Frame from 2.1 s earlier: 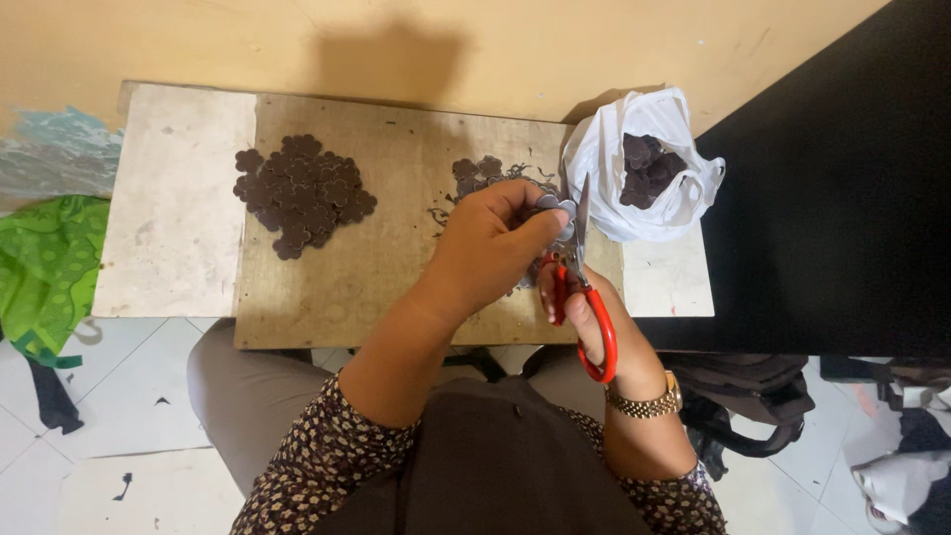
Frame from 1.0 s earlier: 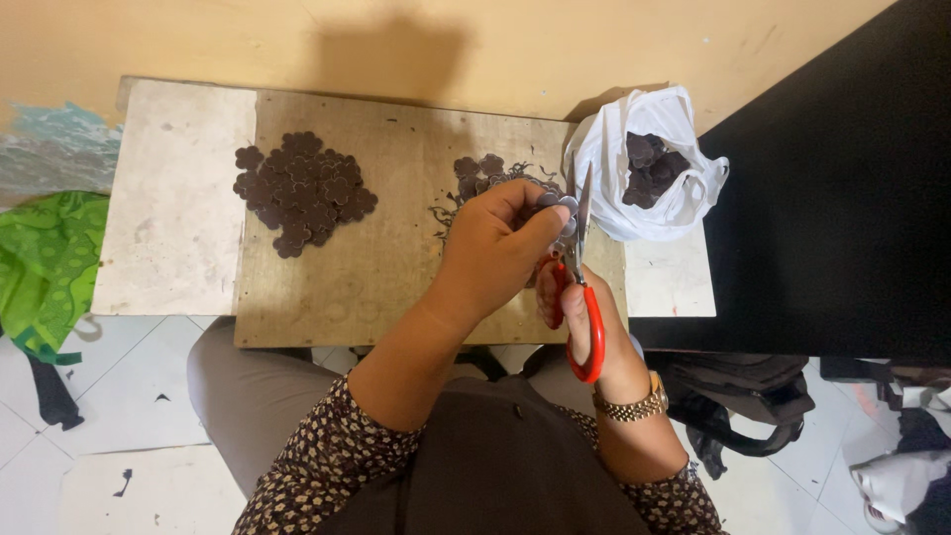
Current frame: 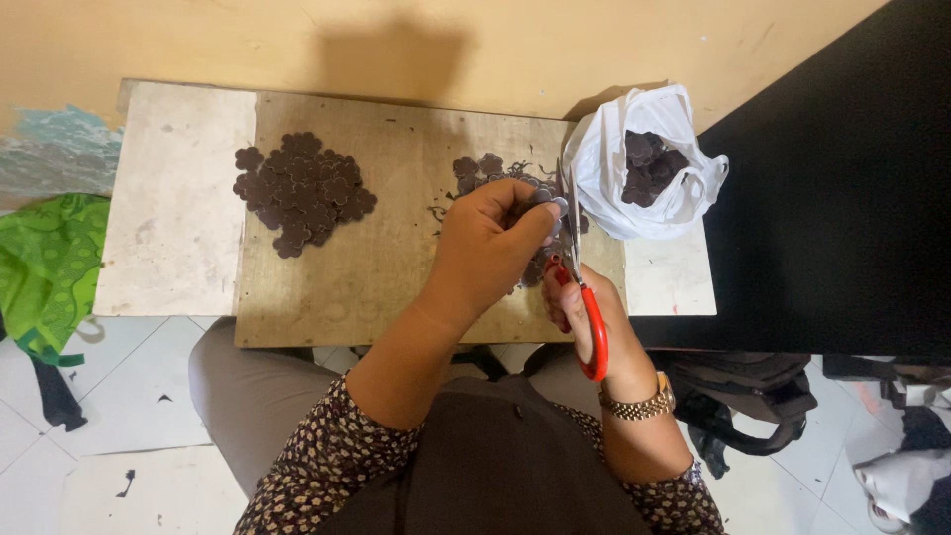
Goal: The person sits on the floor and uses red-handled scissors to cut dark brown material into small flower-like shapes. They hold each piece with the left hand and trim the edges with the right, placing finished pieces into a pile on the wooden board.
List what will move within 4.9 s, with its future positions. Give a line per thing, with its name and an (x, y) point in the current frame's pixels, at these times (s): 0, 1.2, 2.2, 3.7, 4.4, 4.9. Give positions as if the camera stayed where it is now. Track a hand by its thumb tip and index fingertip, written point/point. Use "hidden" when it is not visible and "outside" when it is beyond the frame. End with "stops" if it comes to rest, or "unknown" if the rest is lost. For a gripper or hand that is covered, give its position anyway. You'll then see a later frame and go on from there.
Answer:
dark brown flower piece: (550, 208) (543, 200) (548, 196) (548, 199) (537, 190) (539, 202)
left hand: (552, 209)/(550, 218) (544, 201)/(544, 207) (548, 214)/(540, 189) (550, 200)/(541, 207) (532, 192)/(531, 183) (540, 214)/(532, 183)
right hand: (571, 287)/(558, 307) (565, 278)/(553, 300) (564, 300)/(535, 290) (573, 287)/(527, 287) (566, 289)/(529, 277) (564, 302)/(532, 292)

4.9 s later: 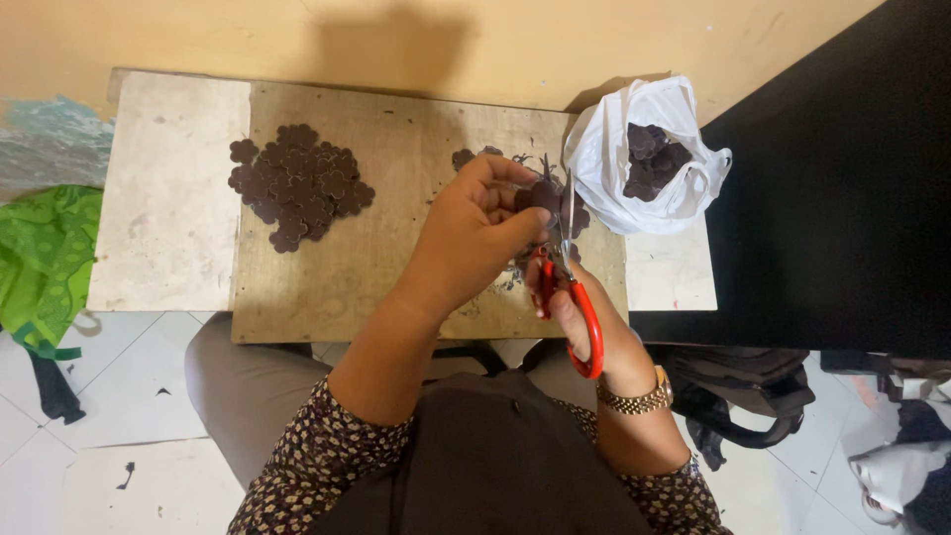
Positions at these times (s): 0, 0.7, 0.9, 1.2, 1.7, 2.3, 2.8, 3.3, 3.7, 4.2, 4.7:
dark brown flower piece: (538, 202) (540, 210) (538, 210) (536, 210) (539, 216) (545, 219) (567, 230) (566, 217) (558, 213) (549, 217) (545, 221)
left hand: (539, 214)/(532, 183) (544, 224)/(520, 187) (543, 224)/(516, 188) (540, 221)/(512, 189) (541, 229)/(519, 200) (547, 220)/(535, 207) (566, 239)/(555, 236) (571, 231)/(556, 229) (561, 222)/(547, 216) (551, 212)/(547, 214) (546, 218)/(539, 223)
right hand: (562, 301)/(530, 290) (560, 313)/(544, 300) (562, 310)/(550, 304) (566, 306)/(555, 304) (564, 318)/(543, 302) (570, 316)/(543, 299) (589, 318)/(540, 297) (578, 302)/(548, 285) (576, 286)/(543, 277) (573, 298)/(537, 296) (568, 298)/(541, 295)

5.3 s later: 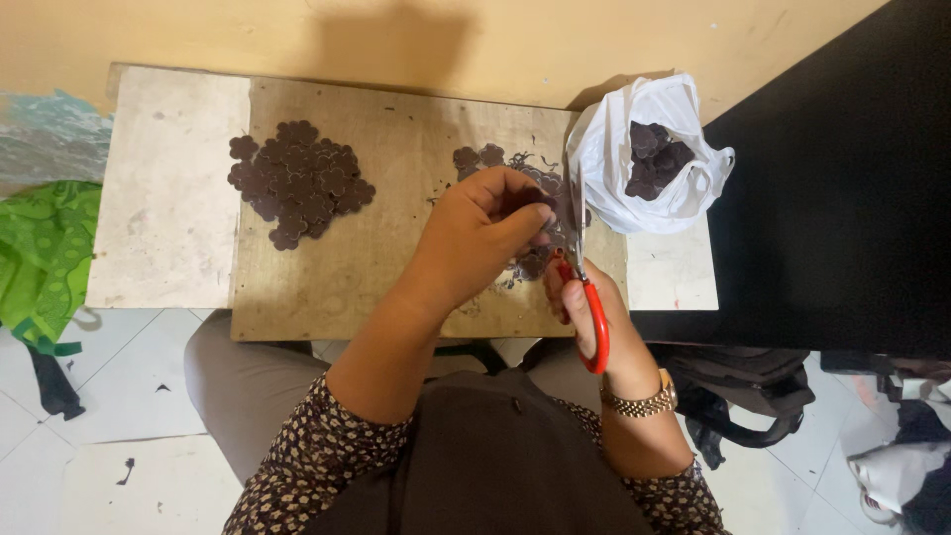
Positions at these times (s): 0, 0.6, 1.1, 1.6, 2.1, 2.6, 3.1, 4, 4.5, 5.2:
red-handled scissors: (576, 265) (568, 271) (565, 267) (576, 261) (574, 268) (570, 270) (572, 274) (589, 257) (576, 267) (592, 246)
dark brown flower piece: (538, 210) (543, 209) (541, 205) (542, 204) (548, 198) (545, 201) (544, 203) (560, 210) (549, 216) (541, 213)
right hand: (573, 286)/(542, 276) (565, 293)/(537, 292) (563, 289)/(540, 298) (575, 277)/(546, 290) (579, 292)/(541, 302) (568, 300)/(541, 300) (567, 303)/(544, 300) (587, 286)/(550, 293) (582, 296)/(542, 300) (575, 264)/(555, 286)

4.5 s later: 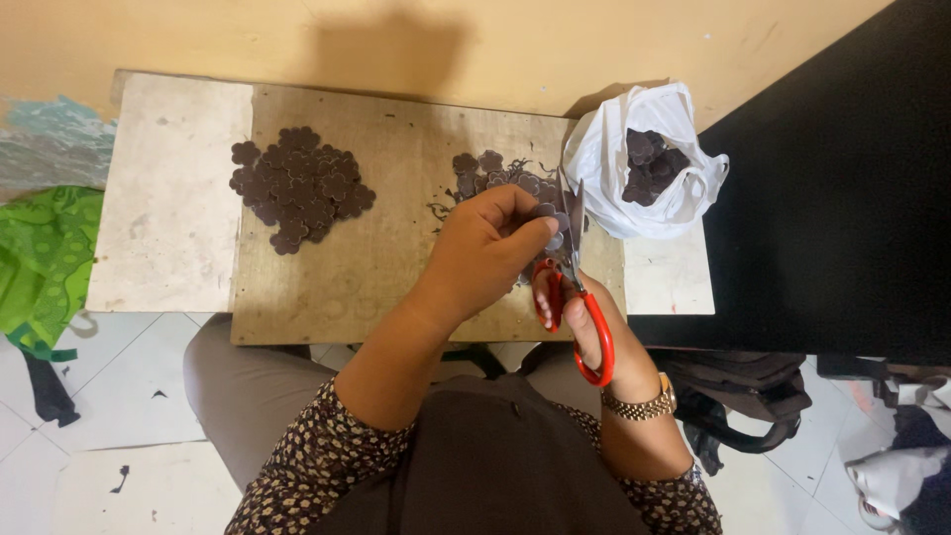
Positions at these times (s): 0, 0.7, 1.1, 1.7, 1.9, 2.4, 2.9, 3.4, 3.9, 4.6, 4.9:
red-handled scissors: (574, 273) (589, 252) (569, 293) (592, 292) (605, 295) (603, 299) (599, 303) (616, 261) (783, 153) (802, 244) (811, 247)
dark brown flower piece: (547, 223) (540, 220) (442, 237) (307, 218) (307, 218) (307, 218) (307, 218) hidden hidden hidden hidden
dark brown flower piece: hidden hidden hidden hidden hidden hidden hidden (548, 191) (621, 156) (630, 237) (637, 236)
left hand: (552, 224)/(543, 229) (536, 227)/(541, 200) (460, 232)/(455, 220) (362, 241)/(257, 220) (412, 273)/(324, 224) (523, 265)/(473, 204) (518, 241)/(512, 217) (535, 187)/(541, 170) (566, 151)/(579, 106) (613, 214)/(601, 148) (634, 238)/(630, 108)
right hand: (580, 302)/(540, 305) (572, 270)/(552, 291) (545, 296)/(547, 307) (572, 293)/(565, 306) (588, 287)/(582, 310) (582, 288)/(574, 316) (578, 286)/(566, 320) (584, 259)/(577, 272) (658, 166)/(690, 170) (668, 238)/(713, 241) (676, 236)/(725, 242)

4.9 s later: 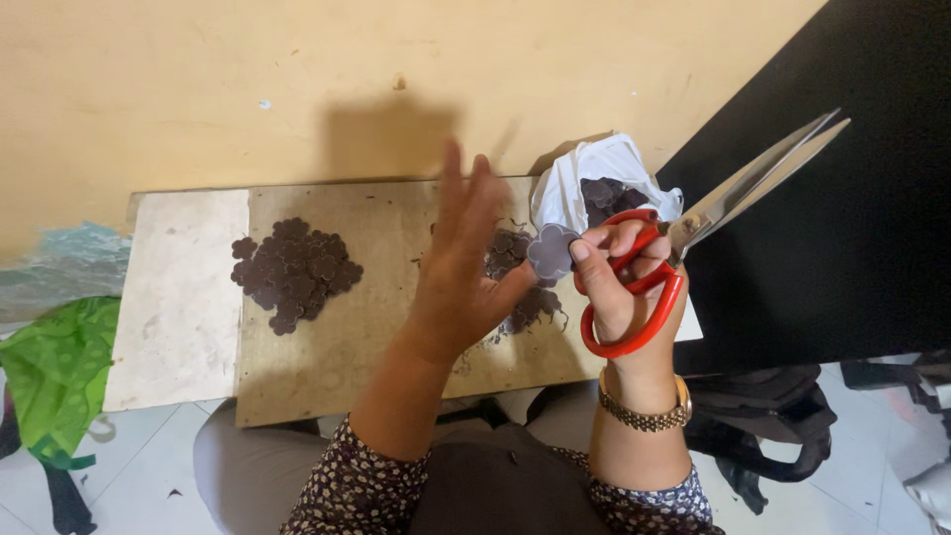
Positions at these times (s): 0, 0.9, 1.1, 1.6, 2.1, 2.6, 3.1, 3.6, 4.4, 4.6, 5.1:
red-handled scissors: (675, 242) (579, 261) (541, 286) stops
dark brown flower piece: (553, 253) (512, 215) (509, 202) (519, 208) (514, 222) (519, 219) (521, 217) (520, 219) (512, 217) stops
left hand: (540, 253)/(505, 166) (498, 227)/(505, 217) (499, 221)/(493, 212) (513, 221)/(501, 227) (509, 230)/(502, 237) (521, 224)/(511, 235) (525, 228)/(518, 233) (521, 226)/(516, 235) (514, 223)/(507, 226) (510, 223)/(506, 226) (509, 222)/(500, 221)
right hand: (581, 249)/(616, 248) (526, 286)/(533, 282) (501, 311)/(499, 298) (509, 312)/(492, 294) (524, 311)/(497, 288) (529, 313)/(499, 300) (526, 296)/(496, 290) (529, 291)/(501, 298) (536, 295)/(516, 311) stops

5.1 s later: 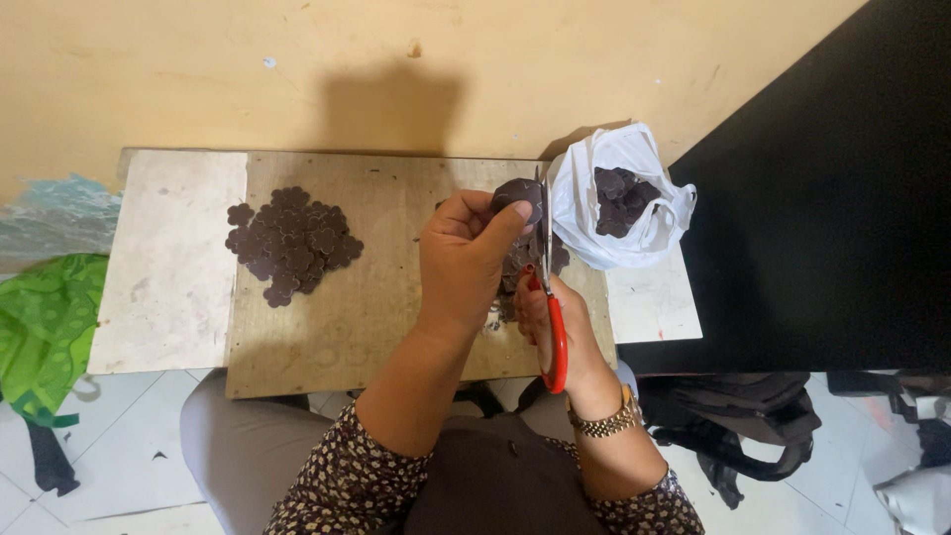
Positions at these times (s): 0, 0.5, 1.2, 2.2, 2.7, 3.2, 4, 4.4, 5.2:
red-handled scissors: (544, 275) (545, 278) (553, 283) (554, 287) (555, 284) (555, 287) (559, 294) (556, 292) (569, 295)
dark brown flower piece: (519, 201) (518, 199) (535, 209) (538, 218) (539, 217) (545, 225) (546, 236) (542, 236) (553, 252)
left hand: (521, 208)/(511, 207) (521, 206)/(514, 199) (534, 222)/(525, 209) (539, 233)/(523, 198) (539, 232)/(521, 201) (544, 241)/(533, 215) (539, 247)/(531, 248) (543, 244)/(535, 239) (558, 262)/(552, 260)
right hand: (537, 287)/(521, 307) (533, 289)/(523, 312) (550, 303)/(528, 311) (547, 312)/(528, 308) (551, 306)/(529, 312) (553, 318)/(523, 301) (564, 330)/(517, 289) (559, 329)/(527, 308) (574, 332)/(522, 303)

